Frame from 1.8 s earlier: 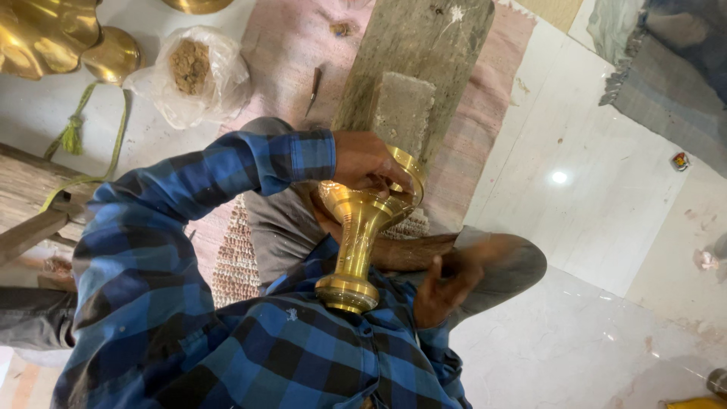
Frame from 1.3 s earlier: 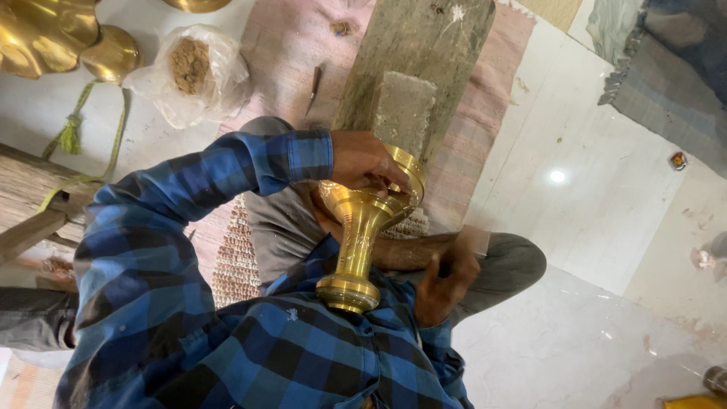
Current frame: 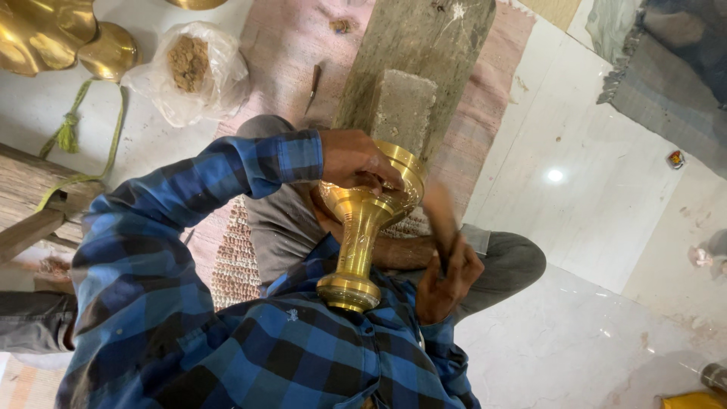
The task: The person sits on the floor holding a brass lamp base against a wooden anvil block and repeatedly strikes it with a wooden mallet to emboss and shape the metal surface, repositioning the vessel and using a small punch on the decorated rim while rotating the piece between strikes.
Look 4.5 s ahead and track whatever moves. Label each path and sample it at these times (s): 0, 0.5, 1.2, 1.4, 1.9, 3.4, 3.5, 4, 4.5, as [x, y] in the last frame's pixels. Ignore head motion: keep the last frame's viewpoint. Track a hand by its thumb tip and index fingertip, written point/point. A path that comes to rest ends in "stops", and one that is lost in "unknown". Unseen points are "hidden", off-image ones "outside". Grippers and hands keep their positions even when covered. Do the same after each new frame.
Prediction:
flat wooden mallet stick: [443, 223] [452, 226] [457, 239] [460, 243] [483, 241] [453, 210] [461, 222] [464, 225] [468, 219]
left hand: [378, 195]/[404, 189] [371, 193]/[394, 183] [370, 194]/[396, 185] [370, 193]/[396, 183] [371, 190]/[394, 181] [369, 192]/[388, 179] [366, 193]/[387, 184] [368, 190]/[389, 178] [364, 189]/[386, 175]
right hand: [435, 255]/[459, 236] [439, 252]/[465, 236] [438, 251]/[470, 240] [445, 251]/[474, 242] [452, 252]/[493, 245] [439, 241]/[468, 221] [443, 241]/[478, 226] [444, 238]/[468, 219] [448, 238]/[476, 218]

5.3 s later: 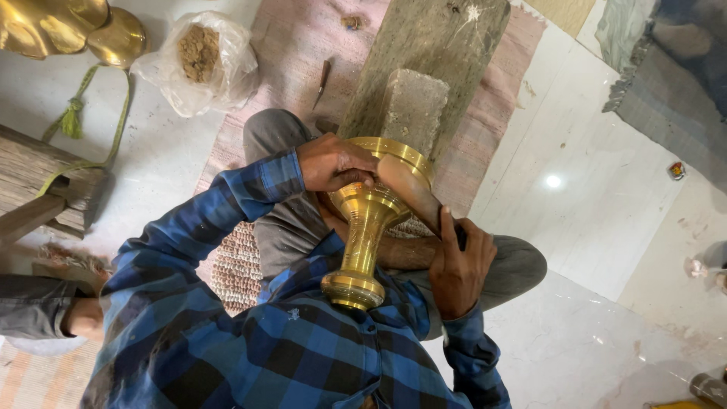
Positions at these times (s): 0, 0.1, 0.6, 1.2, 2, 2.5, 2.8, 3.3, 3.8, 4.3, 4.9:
flat wooden mallet stick: [418, 198] [462, 220] [424, 194] [421, 176] [409, 160] [449, 165] [446, 198] [427, 207] [420, 206] [443, 220] [430, 222]
small metal punch: hidden hidden hidden [352, 165] [345, 167] [316, 126] [317, 107] [328, 107] [357, 103] [397, 120] [427, 169]
left hand: [366, 182]/[383, 173] [365, 180]/[386, 168] [363, 184]/[373, 159] [361, 178]/[368, 153] [363, 178]/[362, 153] [332, 121]/[327, 107] [328, 94]/[318, 81] [340, 96]/[334, 81] [368, 99]/[365, 86] [401, 131]/[405, 115] [414, 181]/[446, 167]
right hand: [448, 242]/[458, 219] [453, 242]/[476, 225] [444, 238]/[452, 205] [469, 212]/[453, 177] [465, 194]/[449, 163] [454, 211]/[472, 170] [426, 197]/[433, 184] [414, 196]/[412, 183] [408, 196]/[387, 181] [429, 210]/[431, 203] [430, 254]/[451, 226]

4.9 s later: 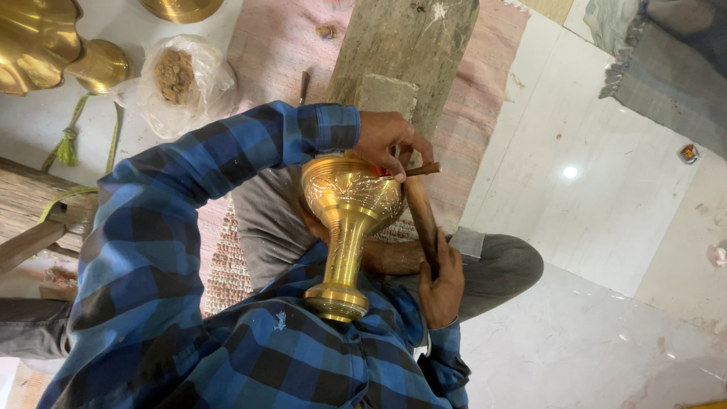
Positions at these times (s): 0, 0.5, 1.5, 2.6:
flat wooden mallet stick: [424, 225] [477, 218] [495, 215] [487, 205]
right hand: [425, 258]/[444, 228] [449, 250]/[481, 222] [452, 241]/[487, 216] [454, 236]/[489, 211]

